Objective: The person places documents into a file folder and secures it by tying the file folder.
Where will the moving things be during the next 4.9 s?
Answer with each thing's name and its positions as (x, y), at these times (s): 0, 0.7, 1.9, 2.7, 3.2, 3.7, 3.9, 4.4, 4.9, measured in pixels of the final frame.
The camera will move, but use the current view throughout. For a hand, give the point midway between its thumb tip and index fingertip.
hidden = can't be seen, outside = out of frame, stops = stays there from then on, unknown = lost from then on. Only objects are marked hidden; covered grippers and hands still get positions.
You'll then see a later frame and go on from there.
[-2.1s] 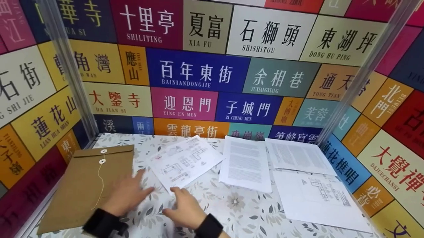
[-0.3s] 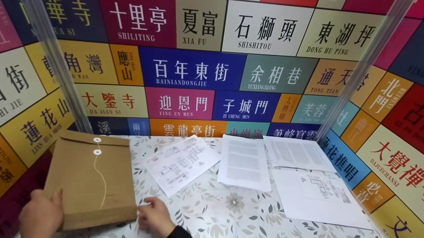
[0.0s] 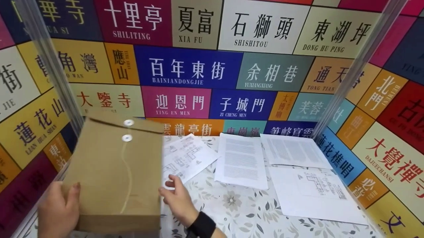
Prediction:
brown string-tie file folder: (116, 175) (186, 198) (191, 203) (187, 213) (189, 219) (189, 224) (187, 225) (187, 224) (183, 227)
left hand: (79, 183) (158, 186) (154, 193) (138, 200) (211, 189) (214, 189) (207, 183) (202, 189) (202, 189)
right hand: (169, 178) (237, 176) (242, 186) (236, 185) (234, 184) (229, 189) (230, 192) (225, 204) (233, 221)

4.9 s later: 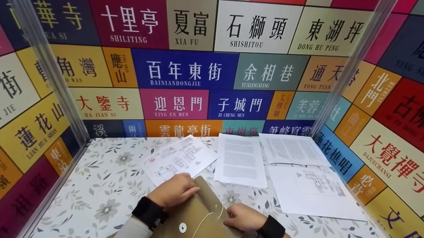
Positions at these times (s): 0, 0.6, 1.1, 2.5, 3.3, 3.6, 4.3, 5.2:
brown string-tie file folder: (182, 226) (195, 226) (183, 221) stops
technical drawing sheets with wide blank margin: (315, 190) (315, 190) (315, 190) (308, 194) (321, 151) (254, 150) (229, 173) (259, 165)
left hand: (201, 189) (221, 188) (262, 200) (298, 216) (285, 197) (241, 175) (212, 156) (224, 161)
right hand: (232, 219) (248, 208) unknown

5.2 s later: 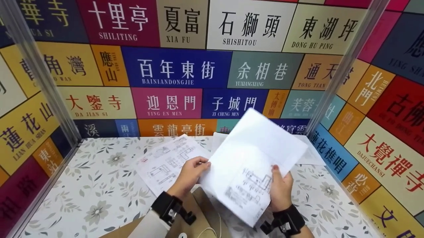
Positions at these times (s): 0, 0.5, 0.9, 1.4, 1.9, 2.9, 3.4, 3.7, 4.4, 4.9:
brown string-tie file folder: (189, 228) (189, 228) (189, 228) (189, 228) outside (156, 221) (152, 221) (151, 221) (153, 218) (160, 218)
technical drawing sheets with wide blank margin: (252, 165) (249, 164) (236, 170) (245, 191) (276, 162) (264, 168) (253, 181) (248, 184) (248, 186) (253, 185)
left hand: (216, 161) (214, 159) (202, 153) (209, 167) (199, 211) (201, 194) (197, 198) (194, 196) (197, 188) (202, 184)
right hand: (278, 159) (280, 164) (282, 157) (279, 169) (311, 160) (303, 160) (290, 163) (284, 165) (285, 162) (289, 162)

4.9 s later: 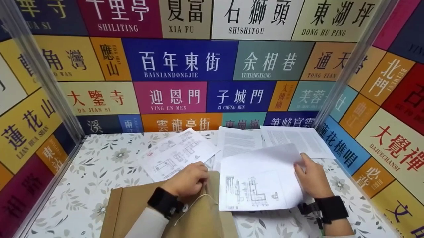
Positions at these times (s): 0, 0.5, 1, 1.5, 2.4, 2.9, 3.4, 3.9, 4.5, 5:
technical drawing sheets with wide blank margin: (261, 180) (264, 201) (258, 203) (253, 192) (238, 199) (235, 200) (235, 201) (235, 202) (233, 202) (230, 205)
right hand: (299, 156) (297, 160) (284, 165) (288, 158) (261, 169) (253, 178) (253, 182) (250, 186) (244, 190) (238, 194)

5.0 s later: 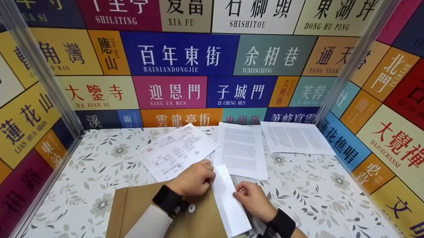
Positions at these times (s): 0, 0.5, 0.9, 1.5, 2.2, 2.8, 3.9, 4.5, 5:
technical drawing sheets with wide blank margin: (230, 200) (228, 198) (223, 204) (218, 204) hidden hidden hidden hidden hidden
technical drawing sheets with red stamp: (178, 153) (178, 153) (178, 153) (178, 153) (178, 153) (181, 153) (188, 146) (204, 147) (214, 152)
left hand: (212, 179) (211, 178) (212, 179) (209, 174) (211, 179) (170, 151) (171, 148) (175, 143) (186, 140)
right hand: (238, 190) (239, 192) (230, 202) (227, 211) (242, 189) (247, 183) (231, 153) (242, 142) (254, 135)

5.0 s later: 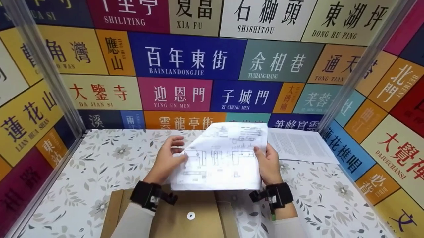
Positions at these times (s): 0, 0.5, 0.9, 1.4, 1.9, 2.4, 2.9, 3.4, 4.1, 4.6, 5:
technical drawing sheets with red stamp: (219, 157) (219, 161) (221, 157) (218, 134) (233, 167) (222, 200) (215, 156) (221, 149) (258, 159) (273, 166) (272, 168)
left hand: (189, 143) (183, 142) (187, 140) (193, 141) (187, 136) (201, 159) (177, 138) (185, 141) (213, 174) (217, 203) (217, 203)
right hand: (258, 141) (261, 141) (264, 141) (257, 142) (251, 151) (233, 173) (263, 142) (262, 144) (299, 147) (313, 152) (311, 153)

